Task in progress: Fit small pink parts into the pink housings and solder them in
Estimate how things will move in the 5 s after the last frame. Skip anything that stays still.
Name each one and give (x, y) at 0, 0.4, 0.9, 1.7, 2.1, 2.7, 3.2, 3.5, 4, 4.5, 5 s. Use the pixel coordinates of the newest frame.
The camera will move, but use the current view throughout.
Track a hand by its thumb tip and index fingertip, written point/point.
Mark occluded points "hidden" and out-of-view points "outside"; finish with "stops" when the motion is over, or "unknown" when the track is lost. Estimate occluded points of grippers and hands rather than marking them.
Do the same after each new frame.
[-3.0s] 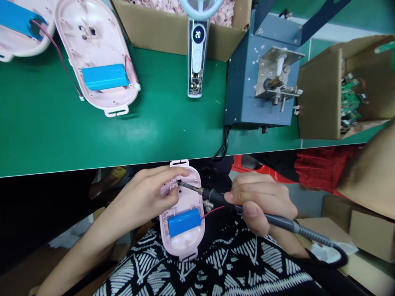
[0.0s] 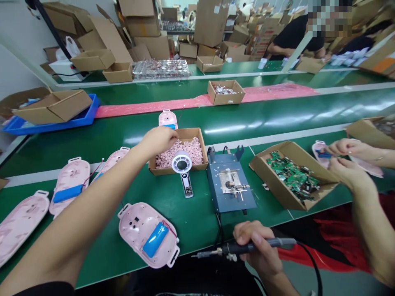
soldering iron: (247, 247) (253, 245) (250, 245) (245, 259) (244, 258) (240, 250) (241, 254) (237, 246) (177, 224) (169, 222) (190, 240)
pink housing with blue battery: (148, 234) (148, 234) (148, 234) (148, 234) (153, 232) (157, 233) (157, 233) (157, 233) (157, 233) (156, 240) (149, 238)
left hand: (174, 140)/(176, 143) (181, 140)/(181, 139) (184, 138)/(182, 139) (135, 190)/(135, 185) (155, 240)/(160, 238) (143, 220)/(141, 218) (145, 219)/(143, 213) (143, 221)/(144, 217) (144, 219)/(144, 214) (147, 211)/(143, 217) (147, 217)/(145, 208)
right hand: (255, 236)/(241, 246) (258, 232)/(245, 241) (258, 233)/(243, 241) (254, 248)/(241, 258) (255, 250)/(239, 257) (250, 241)/(234, 249) (255, 241)/(239, 251) (259, 237)/(237, 244) (189, 229)/(169, 220) (178, 226)/(165, 221) (208, 252)/(187, 240)

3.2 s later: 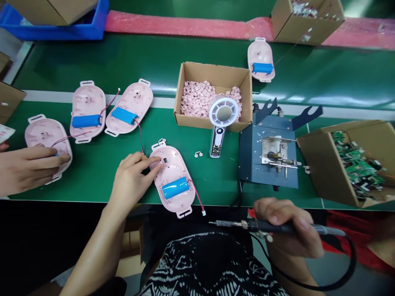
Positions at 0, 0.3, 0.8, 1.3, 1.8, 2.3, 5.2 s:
soldering iron: (275, 227) (289, 225) (210, 181) (198, 176) (222, 201) hidden hidden
pink housing with blue battery: (173, 181) (173, 181) (173, 181) (170, 185) (163, 182) (201, 250) (202, 251)
small pink button part: (161, 161) (162, 162) (162, 163) (163, 165) (167, 163) (201, 226) hidden
left hand: (162, 166)/(160, 160) (160, 167)/(162, 163) (161, 165)/(161, 161) (164, 159)/(159, 163) (164, 164)/(162, 155) (200, 226)/(210, 202) (195, 243)/(193, 213)
right hand: (300, 221)/(275, 225) (336, 227)/(293, 224) (230, 191)/(199, 174) (215, 184)/(192, 174) (252, 223)/(217, 200) unknown

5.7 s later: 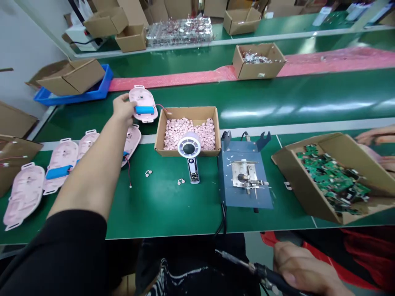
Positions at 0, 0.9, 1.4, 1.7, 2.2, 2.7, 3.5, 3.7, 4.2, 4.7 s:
soldering iron: (272, 278) (250, 284) (253, 277) (246, 267) (244, 266) (244, 263) (245, 261) (245, 258) stops
pink housing with blue battery: (171, 221) (155, 112) stops
pink housing with blue battery: (130, 144) (127, 190) (127, 195) stops
small pink button part: (148, 173) (148, 173) (139, 165) (121, 176) (123, 177) (120, 176) (125, 177) stops
right hand: (332, 295)/(290, 283) (276, 280)/(244, 281) (280, 271)/(248, 273) (270, 259)/(242, 263) (268, 259)/(239, 263) (266, 255)/(238, 259) (265, 254)/(240, 257) (263, 250)/(239, 255) (260, 249)/(236, 253) (258, 248)/(235, 252)

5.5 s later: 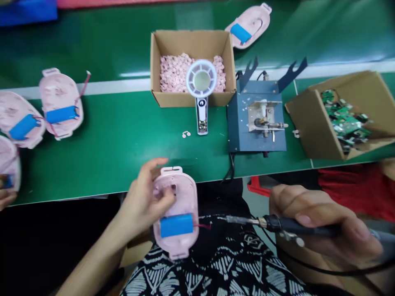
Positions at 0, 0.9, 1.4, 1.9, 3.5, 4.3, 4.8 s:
soldering iron: (299, 227) (265, 236) (265, 233) (265, 232) (288, 199) (287, 201) (272, 194)
pink housing with blue battery: (176, 213) (209, 224) (210, 223) (211, 223) outside stops
pink housing with blue battery: (7, 169) (7, 169) (7, 169) (7, 169) (7, 169) (150, 150) (152, 150)
small pink button part: (168, 191) (198, 205) (199, 204) (200, 204) hidden hidden hidden
small pink button part: (186, 134) (186, 134) (186, 134) (186, 134) (186, 134) (160, 133) (140, 132)
left hand: (167, 185)/(163, 163) (198, 208)/(202, 184) (200, 207)/(204, 184) (199, 208)/(203, 184) (125, 92)/(121, 78) (186, 132)/(181, 135) (129, 132)/(140, 135)
right hand: (340, 222)/(295, 223) (277, 245)/(249, 233) (278, 241)/(252, 231) (276, 237)/(251, 229) (318, 188)/(288, 194) (309, 193)/(281, 201) (290, 184)/(265, 193)

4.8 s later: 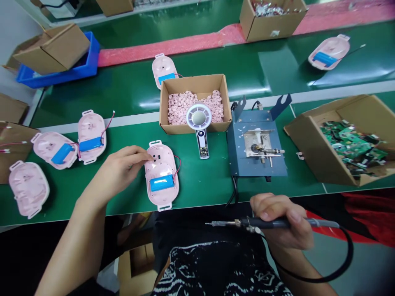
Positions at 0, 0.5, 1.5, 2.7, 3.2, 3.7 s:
soldering iron: (272, 223) (268, 217) (262, 211) (264, 268) (260, 268) hidden
pink housing with blue battery: (161, 174) (161, 174) (161, 174) (201, 254) stops
small pink button part: (152, 159) (153, 159) (155, 158) (198, 229) stops
left hand: (144, 160)/(152, 161) (153, 162)/(152, 159) (155, 160)/(156, 160) (199, 230)/(203, 213) (199, 232)/(204, 215) (198, 233)/(203, 218)
right hand: (289, 213)/(265, 222) (285, 208)/(261, 215) (278, 202)/(255, 209) (285, 288)/(250, 263) (272, 278)/(247, 264) unknown

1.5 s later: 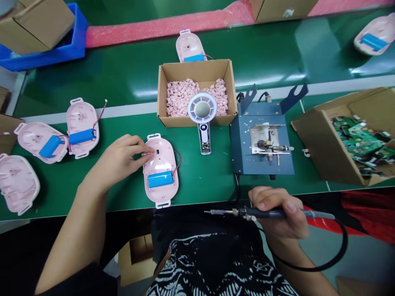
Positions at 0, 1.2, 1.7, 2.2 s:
soldering iron: (268, 213) (271, 274) (267, 274) hidden
pink housing with blue battery: (160, 171) (201, 252) stops
small pink button part: (152, 153) (198, 227) stops
left hand: (153, 155)/(154, 155) (199, 228)/(204, 210) (199, 230)/(205, 213) (199, 231)/(203, 215)
right hand: (286, 204)/(261, 211) outside/(255, 267) (280, 288)/(252, 269) unknown

